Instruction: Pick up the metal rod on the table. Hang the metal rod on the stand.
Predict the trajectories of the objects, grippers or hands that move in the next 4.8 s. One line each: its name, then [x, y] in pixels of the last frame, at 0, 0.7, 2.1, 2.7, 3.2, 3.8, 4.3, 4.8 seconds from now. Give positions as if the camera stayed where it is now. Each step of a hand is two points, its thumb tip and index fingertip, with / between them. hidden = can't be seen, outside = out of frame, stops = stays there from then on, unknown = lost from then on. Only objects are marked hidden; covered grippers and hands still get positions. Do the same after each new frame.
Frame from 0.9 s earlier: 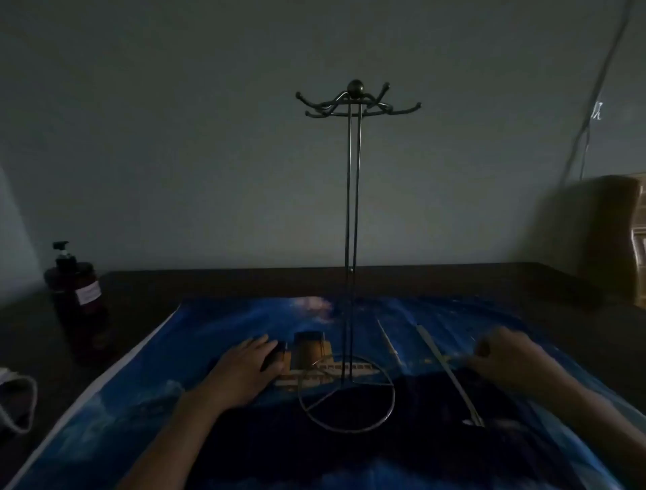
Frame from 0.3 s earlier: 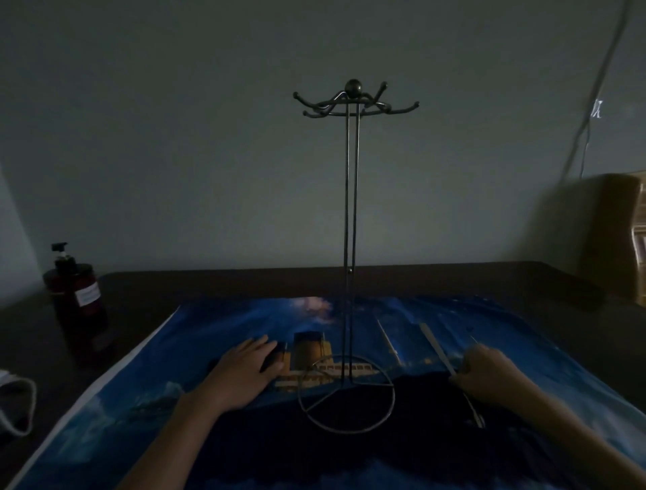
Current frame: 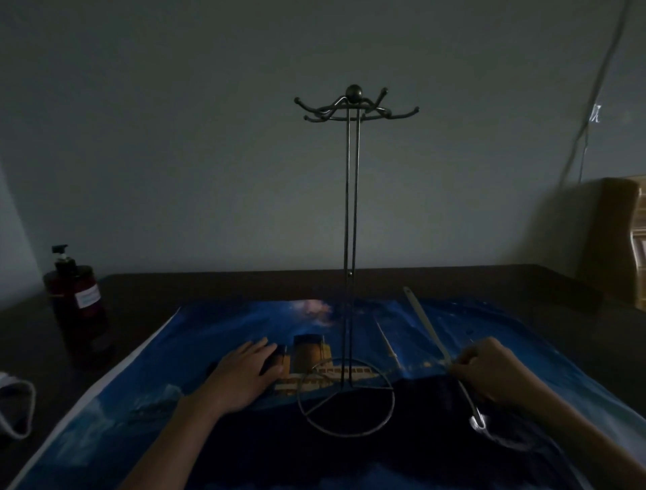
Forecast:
long-handled metal ladle (metal rod): [450, 364] [443, 254] [413, 226] [398, 227] [388, 224] stops
right hand: [445, 366]/[455, 376] [438, 280]/[433, 289] [409, 252]/[403, 252] [395, 258]/[387, 257] [383, 261]/[377, 255] stops

